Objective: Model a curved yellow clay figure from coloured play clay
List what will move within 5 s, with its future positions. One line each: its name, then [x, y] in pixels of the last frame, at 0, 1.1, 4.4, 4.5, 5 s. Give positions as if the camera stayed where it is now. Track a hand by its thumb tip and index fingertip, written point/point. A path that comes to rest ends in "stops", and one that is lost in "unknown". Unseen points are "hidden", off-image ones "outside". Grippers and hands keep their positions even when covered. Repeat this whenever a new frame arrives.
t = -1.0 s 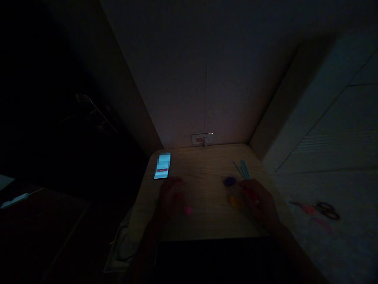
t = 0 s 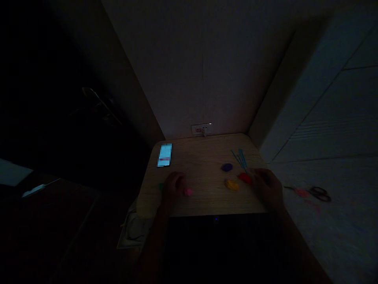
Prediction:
left hand: [183, 180]/[185, 177] [177, 179]/[181, 178] [145, 211]/[139, 209] [154, 208]/[146, 204] [168, 193]/[158, 179]
right hand: [255, 175]/[256, 172] [268, 176]/[267, 174] [283, 219]/[284, 234] [282, 215]/[282, 229] [262, 193]/[264, 194]

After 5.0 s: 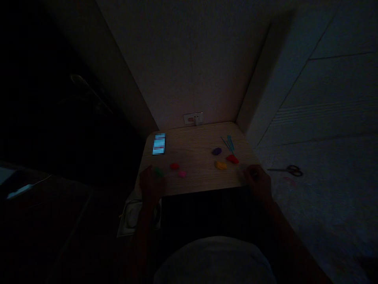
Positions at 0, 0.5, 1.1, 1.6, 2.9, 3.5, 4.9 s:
larger red clay piece: [233, 159] [233, 159] [233, 159] [233, 159] [232, 160] [232, 158] [202, 165]
left hand: [162, 178]/[151, 166] [164, 175]/[158, 167] [163, 174]/[161, 166] [160, 175]/[162, 166] [164, 175]/[166, 170] [162, 176]/[165, 167] [202, 165]/[206, 161]
right hand: [245, 170]/[247, 171] [236, 161]/[240, 159] [239, 162]/[241, 163] [239, 162]/[240, 164] [237, 163]/[240, 163] [233, 160]/[235, 160] [202, 171]/[204, 168]

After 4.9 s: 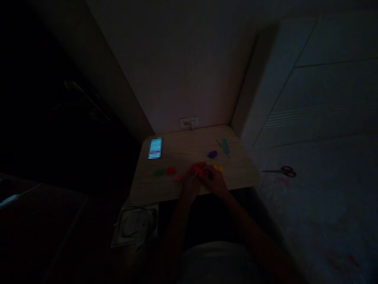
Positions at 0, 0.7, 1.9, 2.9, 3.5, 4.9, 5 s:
larger red clay piece: [198, 169] [201, 169] [213, 169] [205, 181] [200, 173] [202, 175] [202, 176]
left hand: [198, 169]/[202, 164] [200, 169]/[203, 169] [205, 177]/[201, 168] [159, 174]/[157, 167] unknown
right hand: [199, 175]/[200, 172] [201, 173]/[204, 175] [213, 168]/[214, 170] [205, 183]/[206, 175] [202, 175]/[202, 172] stops

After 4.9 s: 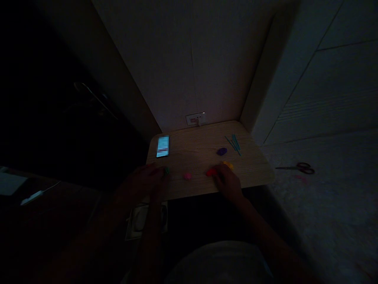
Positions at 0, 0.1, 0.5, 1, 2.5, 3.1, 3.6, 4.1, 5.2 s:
larger red clay piece: [211, 172] [211, 173] [210, 171] [212, 169] [211, 172] [210, 171] [211, 165] [213, 164] [214, 165]
green clay piece: [166, 171] [167, 172] [174, 174] [175, 173] [201, 161] stops
pink clay piece: [188, 176] [188, 176] [188, 176] [188, 176] hidden [188, 175] [192, 168] [185, 169] [187, 168]
left hand: [168, 171]/[167, 168] [169, 175]/[167, 168] [175, 177]/[170, 166] [173, 176]/[174, 171] [197, 163]/[199, 158] [189, 179]/[186, 173] [194, 168]/[193, 167] [190, 171]/[183, 165] [190, 166]/[189, 164]
right hand: [215, 173]/[212, 170] [214, 174]/[212, 169] [214, 173]/[213, 168] [217, 171]/[215, 168] [213, 175]/[214, 167] [211, 175]/[211, 168] [214, 168]/[211, 165] [213, 167]/[214, 162] [222, 167]/[220, 164]

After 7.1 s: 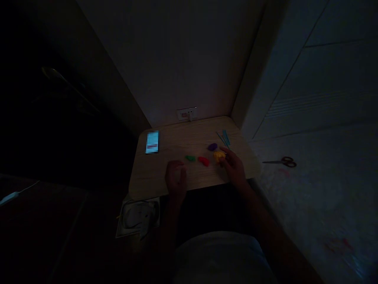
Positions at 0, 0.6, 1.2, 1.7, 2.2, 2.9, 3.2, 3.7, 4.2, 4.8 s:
yellow clay piece: [220, 155] [200, 167] [197, 171] [198, 172] [199, 174] [198, 176] [196, 176] [196, 175] [198, 174] [200, 171]
left hand: [185, 166]/[183, 164] [200, 167]/[197, 165] [203, 177]/[199, 165] [202, 176]/[201, 169] [199, 173]/[200, 172] [202, 178]/[201, 173] [200, 176]/[200, 176] [202, 177]/[203, 169] [199, 175]/[201, 171] [200, 173]/[200, 170]
right hand: [219, 157]/[218, 151] [201, 172]/[203, 164] [201, 171]/[202, 174] [202, 169]/[200, 168] [199, 175]/[198, 171] [202, 176]/[201, 170] [202, 173]/[201, 173] [203, 170]/[200, 168] [201, 174]/[199, 171] [207, 164]/[206, 167]

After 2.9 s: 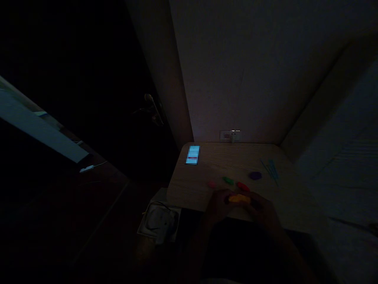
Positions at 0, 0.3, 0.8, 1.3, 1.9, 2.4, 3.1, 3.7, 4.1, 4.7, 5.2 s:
yellow clay piece: [239, 199] [237, 198] [236, 196] [237, 196] [241, 193] stops
left hand: [240, 202]/[239, 197] [238, 200]/[237, 199] [241, 201]/[242, 193] [237, 198]/[239, 195] [240, 196]/[239, 192] [236, 194]/[237, 191] [236, 197]/[236, 197] [236, 194]/[233, 193] [236, 192]/[237, 197] [235, 195]/[234, 193] [238, 191]/[234, 190]
right hand: [241, 200]/[239, 193] [242, 197]/[239, 196] [243, 194]/[239, 190] [240, 197]/[237, 194] [250, 189]/[247, 192] [258, 187]/[254, 190] [252, 192]/[248, 190] [250, 192]/[244, 191] [247, 193]/[243, 188] [248, 192]/[244, 191] [246, 194]/[243, 191]

